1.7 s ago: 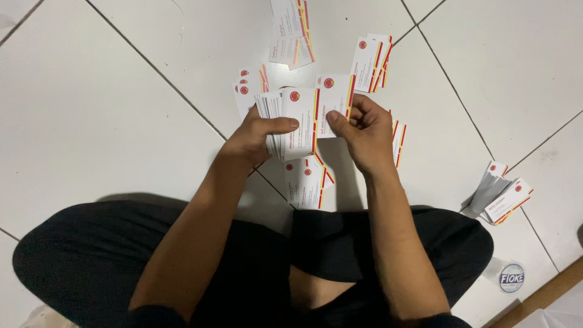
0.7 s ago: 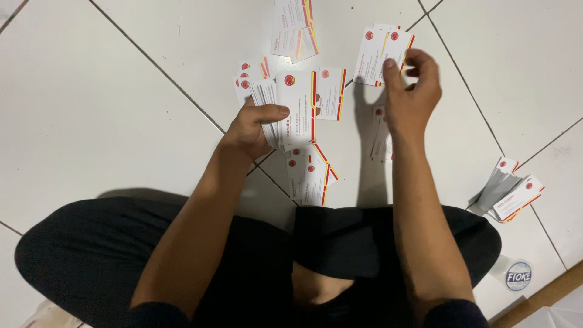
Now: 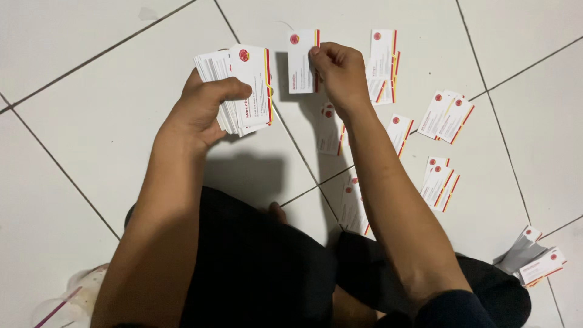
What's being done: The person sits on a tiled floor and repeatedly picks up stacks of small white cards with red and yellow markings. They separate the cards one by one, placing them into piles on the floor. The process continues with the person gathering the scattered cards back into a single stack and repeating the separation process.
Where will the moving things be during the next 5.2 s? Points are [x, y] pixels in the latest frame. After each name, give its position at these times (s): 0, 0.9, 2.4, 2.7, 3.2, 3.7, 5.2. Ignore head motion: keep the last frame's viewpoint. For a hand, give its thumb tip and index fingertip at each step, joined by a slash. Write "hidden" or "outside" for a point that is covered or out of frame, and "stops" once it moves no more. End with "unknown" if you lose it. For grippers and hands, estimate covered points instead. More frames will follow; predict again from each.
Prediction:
thick stack of white business cards: [237, 89] [225, 68] [234, 63] [228, 64] [265, 57] [309, 39] [290, 32]
white card with red and yellow stripe: [303, 61] [294, 76] stops
white card with red and yellow stripe: hidden hidden [250, 56] [265, 50] [330, 20] outside hidden
white card with red and yellow stripe: hidden hidden hidden hidden [287, 69] [337, 45] [333, 19]
left hand: [247, 96]/[248, 71] [237, 69]/[242, 45] [245, 57]/[256, 41] [238, 67]/[251, 46] [282, 67]/[278, 43] [339, 37]/[333, 21] [307, 33]/[302, 15]
right hand: [314, 54]/[322, 76] [264, 69]/[277, 43] [249, 57]/[258, 48] [262, 53]/[267, 42] [338, 22]/[336, 16] [334, 32]/[340, 29] [333, 14]/outside

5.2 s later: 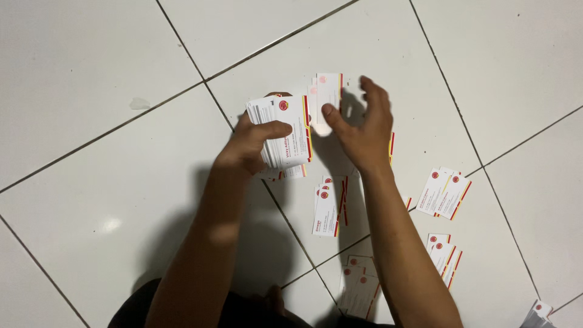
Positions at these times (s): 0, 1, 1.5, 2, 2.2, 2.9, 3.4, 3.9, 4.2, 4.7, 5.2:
thick stack of white business cards: [281, 131] [288, 136] [315, 148] [339, 208] [327, 274] outside outside [482, 282] [483, 265] [481, 256] [477, 250]
white card with red and yellow stripe: [291, 129] [327, 117] [359, 136] [370, 213] [342, 284] outside outside [542, 284] [539, 261] [539, 261] hidden
white card with red and yellow stripe: hidden hidden hidden hidden hidden hidden hidden [491, 284] [491, 268] [522, 259] hidden
white card with red and yellow stripe: hidden hidden hidden hidden hidden hidden hidden hidden hidden [489, 259] [523, 254]
left hand: [299, 136]/[294, 112] [305, 133]/[305, 115] [332, 153]/[333, 128] [364, 215]/[363, 179] [351, 285]/[349, 253] outside outside [503, 300]/[488, 268] [498, 282]/[489, 256] [484, 269]/[485, 253] [489, 263]/[482, 242]
right hand: [325, 110]/[364, 87] [318, 129]/[325, 116] [343, 144]/[351, 138] [377, 194]/[374, 215] [348, 264]/[351, 240] outside outside [528, 275]/[538, 276] [542, 259]/[545, 256] [522, 268]/[516, 266] [517, 263]/[518, 255]

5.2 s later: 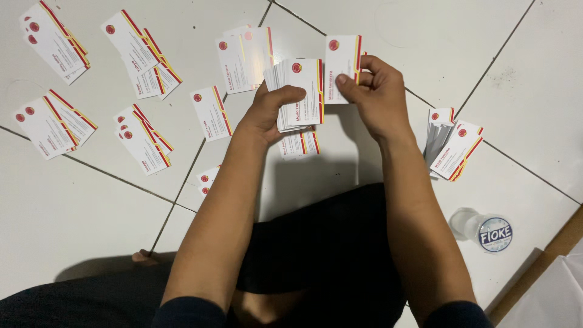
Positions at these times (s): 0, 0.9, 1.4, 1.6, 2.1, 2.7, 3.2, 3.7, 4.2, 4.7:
thick stack of white business cards: [296, 94] [297, 102] [284, 120] [273, 137] [214, 204] [181, 219] [5, 266] [84, 255] [85, 249] [199, 214]
small pile of white business cards: [209, 181] [209, 181] [209, 181] [209, 181] [209, 181] [209, 181] [209, 181] [215, 194] [197, 173] [190, 172]
white card with red and yellow stripe: hidden hidden [291, 120] [280, 139] [220, 207] [182, 222] outside [77, 260] [78, 250] [212, 208]
left hand: [305, 100]/[305, 82] [309, 109]/[309, 80] [288, 121]/[296, 91] [281, 134]/[287, 108] [216, 232]/[217, 180] [178, 252]/[167, 197] [45, 278]/[21, 226] [97, 276]/[87, 220] [101, 265]/[89, 212] [211, 231]/[204, 183]
right hand: [341, 82]/[342, 72] [347, 75]/[340, 69] [329, 97]/[330, 84] [283, 154]/[293, 122] [235, 206]/[241, 180] [216, 210]/[223, 197] [263, 211]/[276, 193] [235, 220]/[243, 185] [212, 200]/[215, 174] [234, 212]/[243, 191]

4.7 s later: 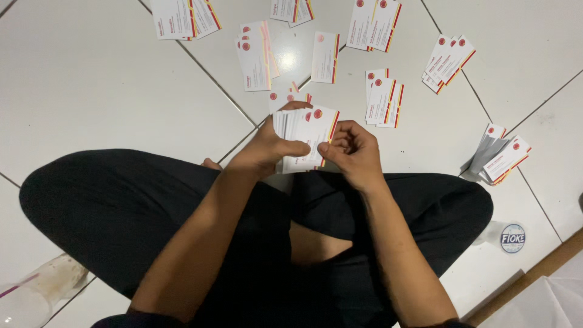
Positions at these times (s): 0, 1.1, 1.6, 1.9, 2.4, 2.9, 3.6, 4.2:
thick stack of white business cards: [301, 139] [311, 149] [295, 139] [308, 151] [299, 141] [300, 145] [359, 134] [412, 128]
white card with red and yellow stripe: [318, 137] [347, 116] [347, 116] hidden hidden hidden hidden hidden
white card with red and yellow stripe: hidden [324, 149] [348, 127] [351, 121] hidden hidden hidden hidden
white card with red and yellow stripe: hidden hidden [304, 138] [317, 151] [345, 133] hidden hidden hidden
white card with red and yellow stripe: hidden hidden hidden hidden [310, 142] [341, 139] [346, 135] [350, 131]
white card with red and yellow stripe: hidden hidden hidden hidden hidden [314, 154] [420, 123] [480, 110]
white card with red and yellow stripe: hidden hidden hidden hidden hidden hidden [370, 135] [436, 128]
left hand: [310, 157]/[314, 114] [331, 164]/[325, 127] [312, 156]/[310, 116] [323, 155]/[326, 130] [309, 150]/[309, 121] [311, 158]/[316, 126] [370, 150]/[375, 114] [433, 138]/[430, 114]
right hand: [321, 152]/[331, 138] [323, 166]/[330, 135] [347, 136]/[372, 121] [313, 160]/[324, 141] [345, 135]/[375, 115] [349, 133]/[353, 130] [409, 131]/[415, 121] [428, 141]/[432, 128]

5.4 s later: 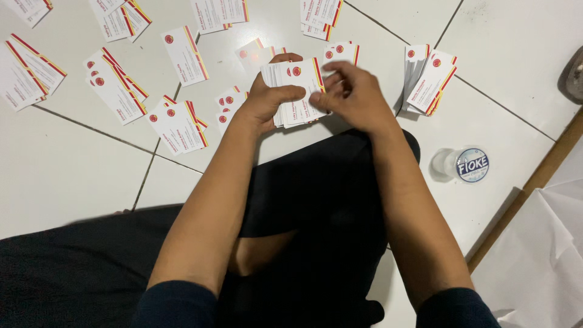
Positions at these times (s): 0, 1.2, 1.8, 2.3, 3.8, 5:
thick stack of white business cards: [294, 93] [239, 71] [238, 60] [221, 20] outside [187, 147]
white card with red and yellow stripe: [307, 89] [327, 75] stops
white card with red and yellow stripe: hidden [275, 1] outside hidden hidden hidden
white card with red and yellow stripe: hidden hidden [245, 54] outside outside hidden
white card with red and yellow stripe: hidden hidden hidden hidden outside [204, 147]
left hand: [305, 99]/[301, 68] [249, 75]/[246, 45] [250, 63]/[244, 34] [229, 20]/[227, 5] outside [196, 151]/[188, 114]
right hand: [315, 106]/[322, 78] [284, 16]/[278, 12] [253, 19]/[257, 12] outside unknown

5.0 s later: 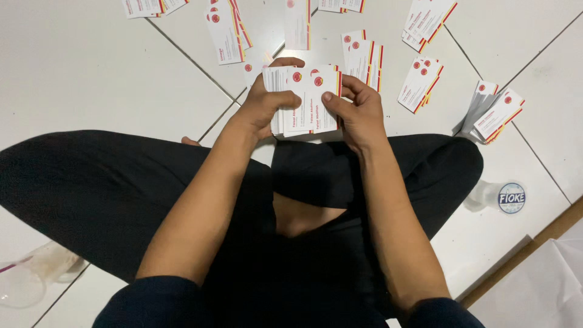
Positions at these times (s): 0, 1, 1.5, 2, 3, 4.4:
thick stack of white business cards: [290, 101] [286, 112] [295, 109] [290, 106] [366, 76] [295, 112]
white card with red and yellow stripe: [325, 100] [399, 68] [474, 25] [470, 30] [469, 38] [469, 38]
white card with red and yellow stripe: hidden [293, 113] [301, 110] [297, 106] [405, 69] [346, 109]
left hand: [298, 107]/[302, 73] [296, 121]/[299, 93] [298, 116]/[310, 91] [298, 108]/[304, 87] [380, 82]/[378, 54] [313, 126]/[314, 87]
right hand: [325, 99]/[328, 85] [402, 79]/[407, 68] [470, 49]/[476, 36] [470, 48]/[473, 46] [391, 75]/[391, 67] [339, 115]/[335, 113]

